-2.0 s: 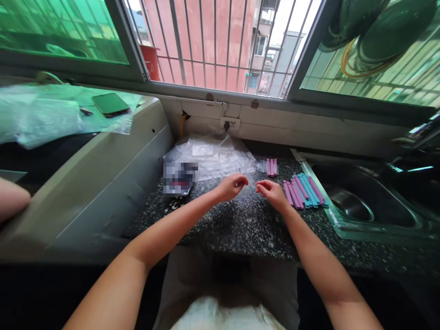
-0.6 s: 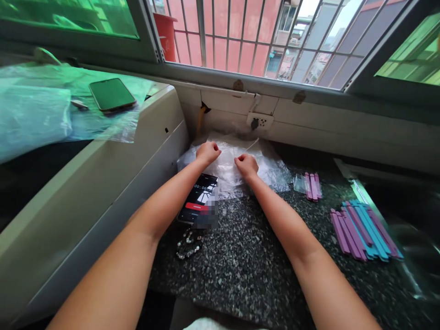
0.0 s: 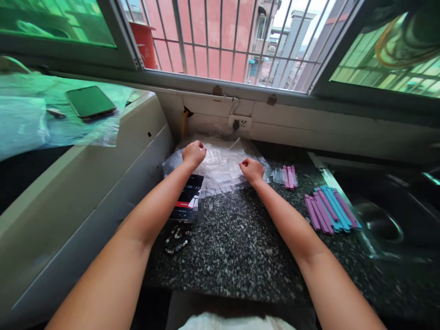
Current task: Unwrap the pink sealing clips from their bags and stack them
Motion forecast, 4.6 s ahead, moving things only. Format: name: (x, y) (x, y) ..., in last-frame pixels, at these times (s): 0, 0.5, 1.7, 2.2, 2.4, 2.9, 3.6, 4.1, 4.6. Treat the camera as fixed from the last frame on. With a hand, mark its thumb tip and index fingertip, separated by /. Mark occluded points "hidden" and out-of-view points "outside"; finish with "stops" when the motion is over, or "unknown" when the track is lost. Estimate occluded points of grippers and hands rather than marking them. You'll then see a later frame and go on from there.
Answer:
pink sealing clip: (286, 177) (286, 177) (288, 176) (277, 174) (265, 186) (251, 212) (250, 211) (251, 214) (251, 215)
small clear plastic bag: (278, 175) (278, 175) (282, 178) (269, 183) (259, 196) (246, 222) (247, 224) stops
left hand: (206, 150)/(205, 149) (270, 168)/(269, 170) (293, 164)/(290, 165) (274, 160)/(269, 165) (259, 174)/(254, 179) (243, 196)/(238, 202) (243, 192)/(244, 208) (249, 198)/(240, 215) (248, 197)/(240, 212)
right hand: (241, 164)/(242, 166) (297, 181)/(297, 181) (292, 185)/(295, 187) (282, 186)/(284, 189) (275, 196)/(277, 199) (256, 216)/(259, 216) (257, 218)/(260, 221) (258, 221)/(258, 222) (258, 222)/(260, 225)

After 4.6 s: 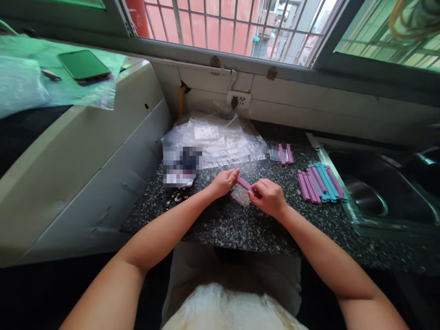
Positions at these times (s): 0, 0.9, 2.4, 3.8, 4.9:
pink sealing clip: (245, 184) (246, 181) (253, 178) (257, 178) (252, 178)
small clear plastic bag: (241, 195) (243, 192) (241, 184) (241, 182) (231, 180)
left hand: (242, 168)/(234, 181) (243, 165)/(239, 180) (241, 173)/(239, 169) (240, 171)/(237, 165) (229, 164)/(230, 170)
right hand: (250, 189)/(252, 193) (252, 187)/(254, 192) (267, 179)/(265, 179) (257, 182)/(257, 181) (255, 183)/(255, 182)

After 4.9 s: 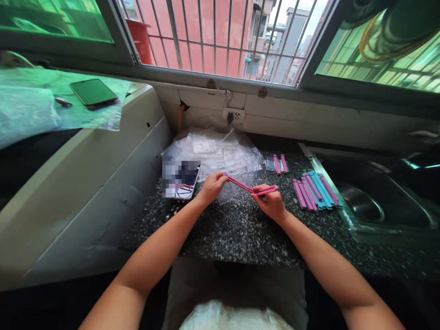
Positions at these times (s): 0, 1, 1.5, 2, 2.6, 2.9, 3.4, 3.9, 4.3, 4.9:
small clear plastic bag: (230, 192) (232, 195) (234, 197) (235, 198) stops
left hand: (227, 176)/(228, 182) (229, 176)/(230, 185) (235, 180)/(234, 188) (241, 185)/(235, 188) stops
right hand: (253, 194)/(252, 192) (253, 194)/(250, 190) (250, 195)/(248, 192) (249, 196)/(248, 195) (248, 196)/(248, 197) stops

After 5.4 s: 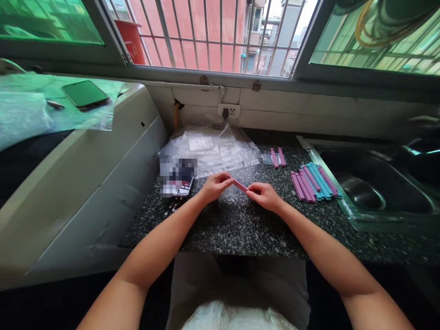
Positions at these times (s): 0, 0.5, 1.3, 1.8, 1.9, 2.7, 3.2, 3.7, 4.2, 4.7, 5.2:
pink sealing clip: (240, 185) (240, 185) (260, 177) (292, 187) stops
small clear plastic bag: (232, 194) (233, 194) (250, 186) (280, 193) (281, 194) (281, 191) (259, 187) (240, 175) (212, 153) (203, 150) (209, 148)
left hand: (237, 180)/(231, 184) (236, 178)/(229, 182) (256, 166)/(248, 175) (289, 177)/(279, 179) (291, 178)/(280, 179) (290, 175)/(280, 177) (264, 167)/(254, 176) (231, 165)/(226, 170) (202, 143)/(200, 146) (195, 143)/(195, 145) (195, 138)/(194, 140)
right hand: (245, 192)/(247, 195) (245, 191)/(246, 188) (264, 186)/(266, 188) (291, 193)/(295, 194) (292, 193)/(297, 194) (293, 191)/(298, 192) (264, 188)/(263, 189) (246, 170)/(249, 175) (221, 148)/(221, 153) (210, 147)/(212, 150) (223, 153)/(225, 155)

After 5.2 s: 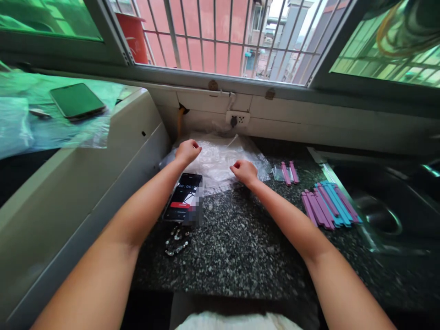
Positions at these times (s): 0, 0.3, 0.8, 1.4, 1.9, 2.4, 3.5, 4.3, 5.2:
pink sealing clip: (286, 173) (286, 173) (286, 173) (286, 172) (277, 180) (257, 209) (259, 218) (255, 218) (255, 218)
small clear plastic bag: (278, 172) (278, 172) (278, 172) (280, 175) (270, 188) (252, 219) (252, 228) stops
left hand: (202, 149)/(200, 151) (231, 152)/(229, 155) (272, 168)/(270, 169) (283, 163)/(278, 162) (274, 169)/(269, 170) (252, 199)/(241, 202) (249, 206)/(239, 210) (253, 209)/(241, 211) (251, 203)/(242, 218)
right hand: (232, 166)/(233, 168) (265, 171)/(265, 173) (285, 177)/(290, 177) (286, 178)/(289, 179) (283, 190)/(285, 191) (265, 214)/(269, 217) (263, 224)/(263, 219) (260, 222)/(263, 222) (260, 223)/(263, 224)

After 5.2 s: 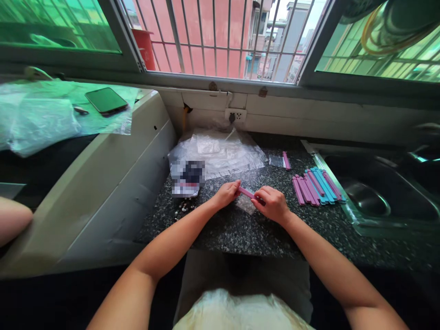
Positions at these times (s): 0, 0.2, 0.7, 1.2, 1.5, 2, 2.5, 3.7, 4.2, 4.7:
pink sealing clip: (247, 193) (248, 195) (247, 197) (250, 195) (249, 193) (249, 192) (256, 191) (259, 189) (262, 186) (259, 189)
small clear plastic bag: (245, 204) (244, 206) (244, 207) (247, 205) (247, 206) (247, 204) (245, 194) (245, 194) (238, 194) hidden
left hand: (243, 179)/(237, 195) (244, 180)/(237, 194) (244, 179)/(238, 193) (246, 183)/(241, 195) (252, 197)/(244, 192) (251, 197)/(247, 191) (243, 186)/(239, 182) (244, 185)/(241, 178) (239, 187)/(238, 187) unknown
right hand: (252, 198)/(256, 200) (252, 200)/(256, 202) (252, 204)/(256, 207) (254, 201)/(258, 205) (256, 200)/(259, 204) (255, 199)/(258, 202) (264, 191)/(266, 193) (259, 191)/(260, 192) (264, 187)/(264, 188) (259, 191)/(259, 192)

